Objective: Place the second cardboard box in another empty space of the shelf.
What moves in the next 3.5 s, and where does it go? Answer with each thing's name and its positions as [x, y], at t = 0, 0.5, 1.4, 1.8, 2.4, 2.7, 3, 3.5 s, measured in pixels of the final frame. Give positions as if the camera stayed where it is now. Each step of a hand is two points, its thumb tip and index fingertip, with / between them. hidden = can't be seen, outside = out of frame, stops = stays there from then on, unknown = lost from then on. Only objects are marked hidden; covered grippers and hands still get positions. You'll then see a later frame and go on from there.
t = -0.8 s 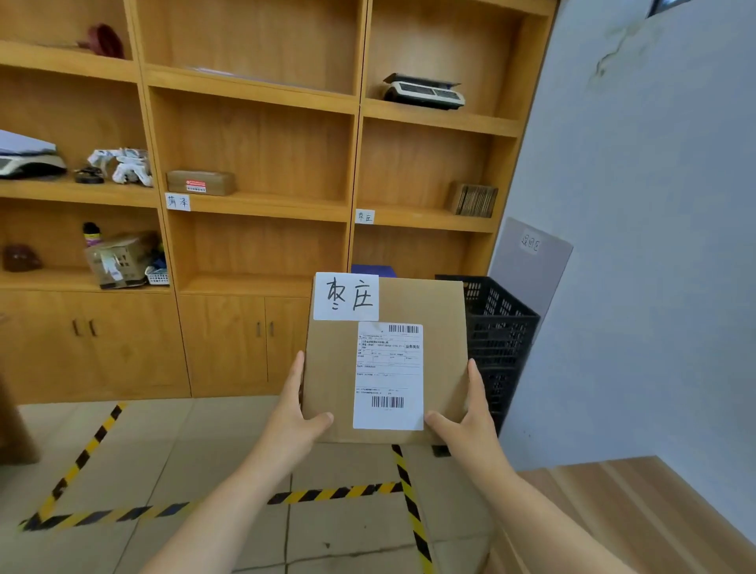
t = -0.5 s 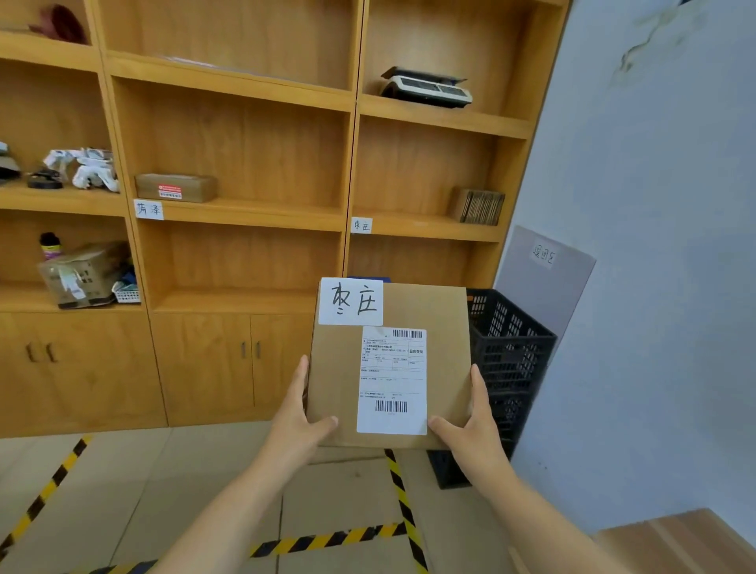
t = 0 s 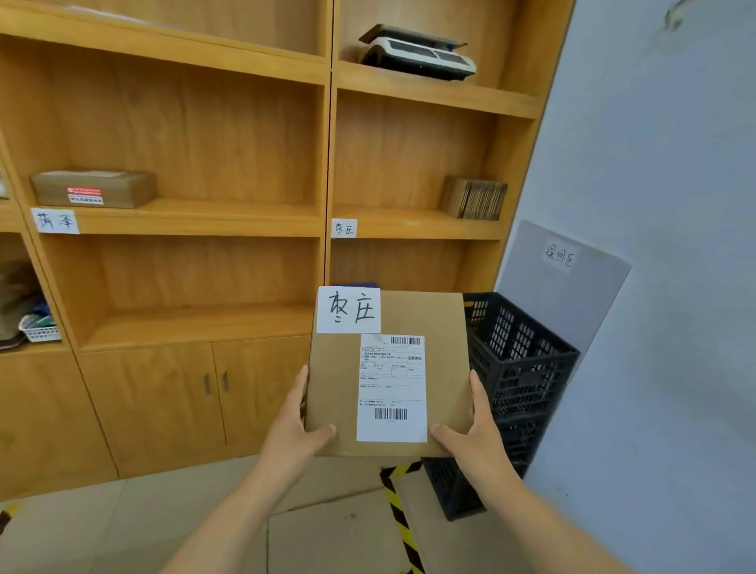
flat cardboard box with white labels: [390, 373] [394, 302] [394, 227] [383, 193] [377, 178] [373, 184] [371, 189] [370, 196]
left hand: [334, 429]/[308, 363] [362, 333]/[341, 295] [372, 248]/[359, 223] [362, 215]/[348, 189] [361, 198]/[351, 176] [357, 197]/[356, 184] stops
right hand: [432, 427]/[471, 369] [422, 334]/[447, 303] [412, 249]/[431, 228] [398, 214]/[418, 194] [392, 196]/[404, 179] [390, 195]/[393, 184] [388, 193]/[388, 188] [387, 190]/[386, 190]

